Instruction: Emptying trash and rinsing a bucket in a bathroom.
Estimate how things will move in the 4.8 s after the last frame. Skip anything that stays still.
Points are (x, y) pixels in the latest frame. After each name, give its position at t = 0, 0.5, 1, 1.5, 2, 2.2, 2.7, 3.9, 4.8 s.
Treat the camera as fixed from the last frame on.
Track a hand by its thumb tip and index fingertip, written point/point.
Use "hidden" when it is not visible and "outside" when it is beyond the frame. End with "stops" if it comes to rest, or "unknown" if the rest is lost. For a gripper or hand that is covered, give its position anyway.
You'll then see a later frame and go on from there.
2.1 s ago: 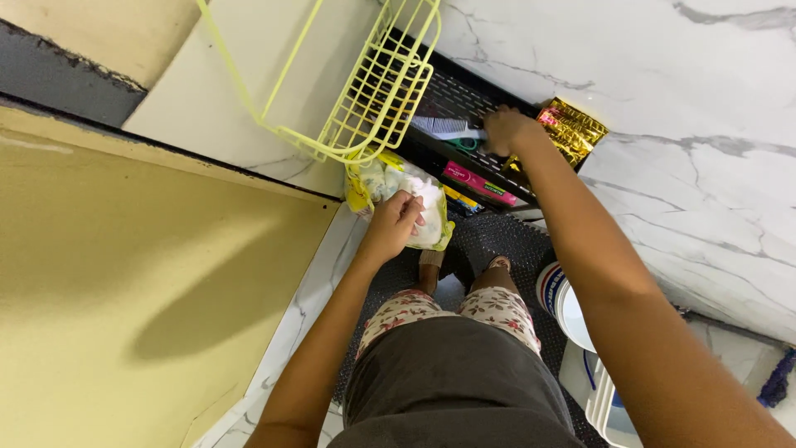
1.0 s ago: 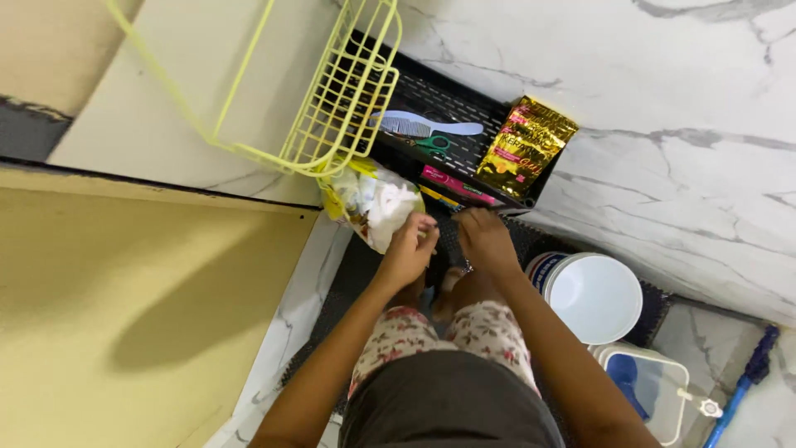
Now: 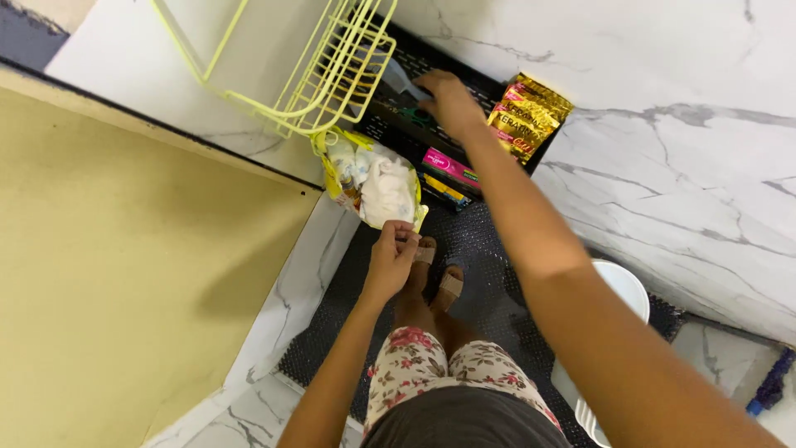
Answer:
pale blue comb: (402, 81) (399, 105) stops
yellow door: (124, 255) (124, 255) (124, 255) (124, 255) (124, 255) (124, 255) (98, 188) outside (282, 249)
left hand: (417, 237)/(411, 228) (432, 232)/(425, 223) (441, 260)/(436, 247) (278, 363)/(263, 352) outside outside outside outside outside
right hand: (422, 109)/(414, 86) (481, 136)/(485, 113) (508, 290)/(507, 284) (291, 343)/(293, 330) outside outside outside unknown

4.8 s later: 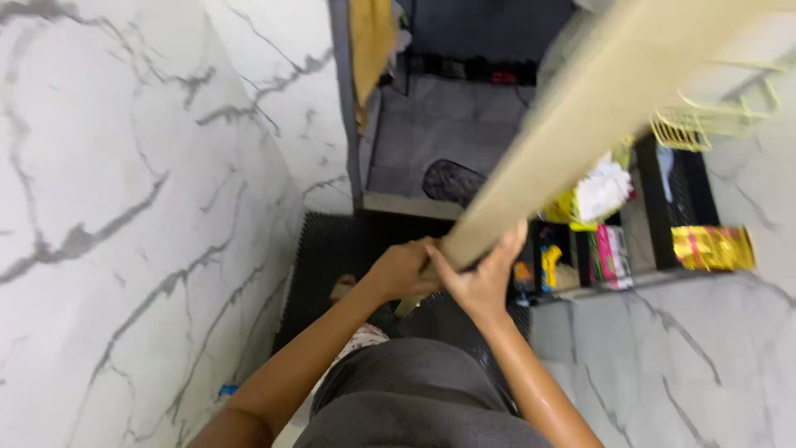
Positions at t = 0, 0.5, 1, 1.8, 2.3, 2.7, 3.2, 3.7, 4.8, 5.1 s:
yellow door: (578, 131) (641, 263) (608, 313) (608, 313) hidden hidden hidden hidden hidden hidden
left hand: (442, 280)/(436, 245) (527, 313)/(537, 287) (413, 173)/(415, 157) (438, 51)/(437, 38) (439, 28)/(434, 17) (426, 39)/(417, 32) (410, 55)/(400, 50) (348, 34)/(337, 30) outside outside
right hand: (431, 252)/(507, 216) (598, 333)/(685, 382) (452, 172)/(455, 164) (471, 52)/(476, 32) (469, 16)/(469, 10) (446, 30)/(442, 28) (411, 43)/(409, 43) (349, 12)/(346, 14) outside outside

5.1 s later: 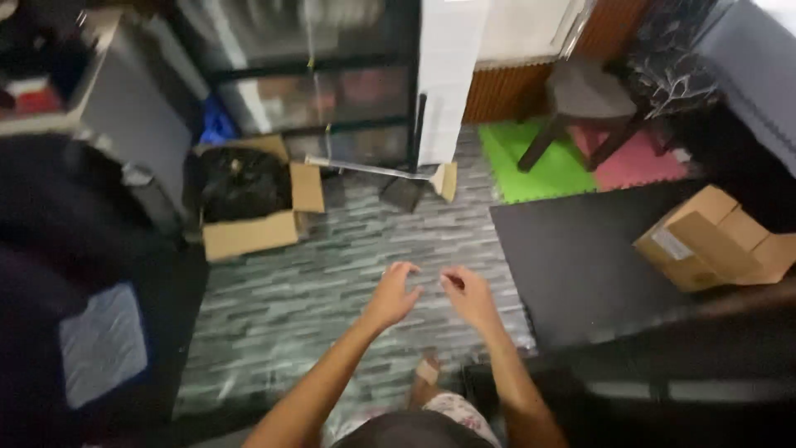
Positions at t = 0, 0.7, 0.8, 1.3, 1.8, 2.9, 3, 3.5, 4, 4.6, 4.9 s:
white plastic drawer: (450, 31) (450, 31) (450, 31) (454, 51) (451, 60) (459, 50) (456, 48) (453, 40) outside hidden hidden
roll of black trash bags: hidden hidden hidden hidden (430, 23) (449, 7) (438, 10) (432, 21) (416, 30) (349, 79) (330, 141)
single black trash bag: hidden hidden hidden hidden hidden hidden hidden hidden hidden (324, 101) (319, 187)
left hand: (426, 275)/(424, 254) (444, 87)/(441, 74) (445, 77)/(442, 66) (443, 45)/(437, 36) (430, 47)/(418, 52) (445, 19)/(442, 16) (440, 19)/(434, 19) (433, 32)/(425, 33) (407, 42)/(407, 50) (310, 117)/(306, 117) (288, 230)/(287, 233)
right hand: (448, 267)/(449, 263) (457, 59)/(454, 68) (461, 48)/(456, 56) (472, 44)/(454, 50) (461, 71)/(451, 71) (465, 68)/(456, 68) (461, 61)/(453, 63) (451, 48)/(450, 56) (417, 16)/(415, 22) (339, 71)/(330, 90) (300, 136)/(300, 151)

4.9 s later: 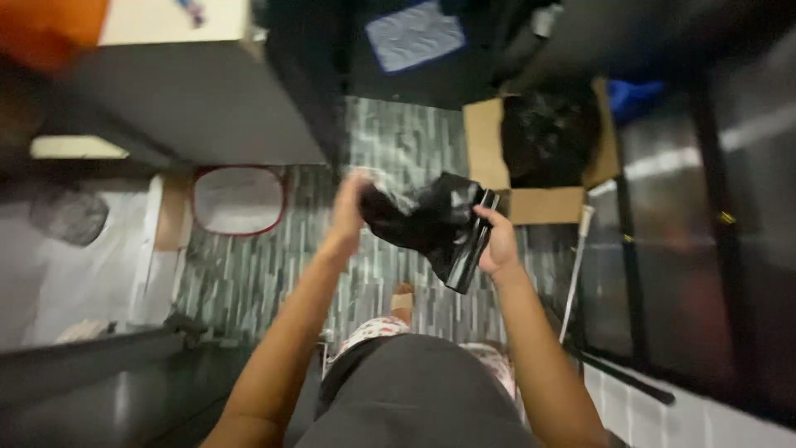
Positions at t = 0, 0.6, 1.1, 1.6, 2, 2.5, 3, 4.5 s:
roll of black trash bags: (471, 241) (398, 200) (431, 159) (433, 146) (461, 135) (460, 142) (457, 147) (457, 156)
single black trash bag: (410, 221) (333, 201) (333, 164) (360, 184) (422, 164) (394, 171) (375, 184) (413, 189)
left hand: (358, 183)/(367, 182) (263, 155)/(276, 168) (215, 132)/(224, 137) (309, 155)/(238, 134) (391, 130)/(398, 133) (363, 147)/(341, 155) (336, 167)/(314, 177) (396, 169)/(388, 159)
right hand: (475, 201)/(459, 201) (387, 178)/(388, 177) (414, 137)/(412, 140) (402, 133)/(408, 124) (448, 90)/(434, 100) (428, 128)/(426, 123) (433, 133)/(443, 126) (432, 138)/(429, 144)

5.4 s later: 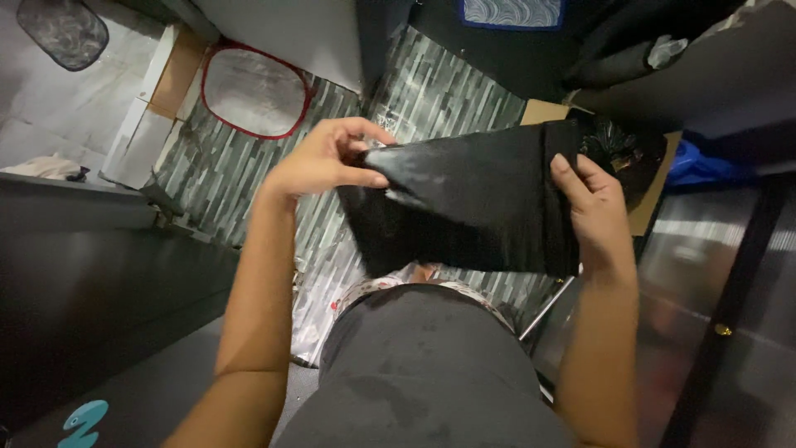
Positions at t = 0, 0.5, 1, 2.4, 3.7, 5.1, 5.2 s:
roll of black trash bags: (562, 199) (524, 211) (536, 225) (667, 253) outside outside outside
single black trash bag: (442, 205) (437, 221) (447, 235) (442, 217) outside outside outside
left hand: (381, 188)/(394, 150) (455, 181)/(461, 175) (430, 158)/(431, 163) (412, 128)/(425, 148) (594, 445)/(590, 421) outside outside
right hand: (561, 159)/(546, 153) (529, 171)/(510, 164) (534, 182)/(523, 184) (705, 224)/(696, 235) outside outside outside

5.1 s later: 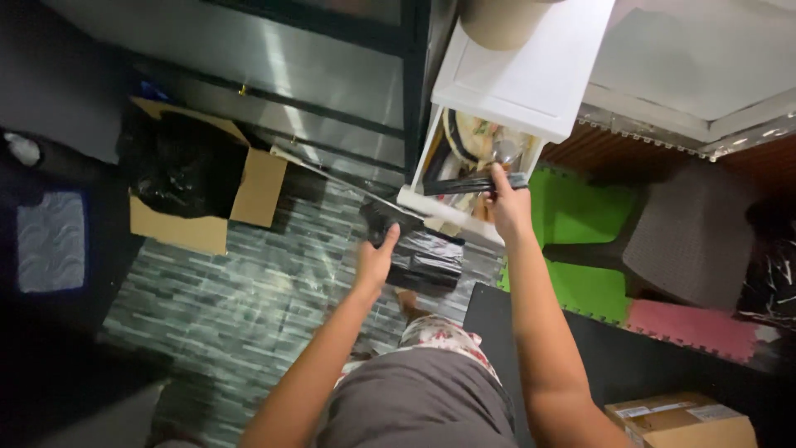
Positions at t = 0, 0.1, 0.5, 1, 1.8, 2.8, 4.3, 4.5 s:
white plastic drawer: (473, 174) (473, 174) (473, 174) (481, 161) (485, 150) (485, 150) hidden hidden
roll of black trash bags: (475, 184) (471, 171) (468, 169) (449, 140) hidden hidden hidden hidden
single black trash bag: (420, 255) (426, 260) (447, 266) (449, 247) (418, 237) (293, 307) outside outside
left hand: (395, 229)/(394, 236) (412, 234)/(409, 245) (438, 247)/(444, 250) (449, 228)/(451, 219) (400, 215)/(404, 210) (253, 293)/(253, 272) outside outside
right hand: (495, 165)/(491, 178) (484, 166)/(485, 173) (486, 150)/(504, 151) (475, 235)/(481, 224) (452, 170)/(467, 158) (284, 293)/(289, 277) outside outside

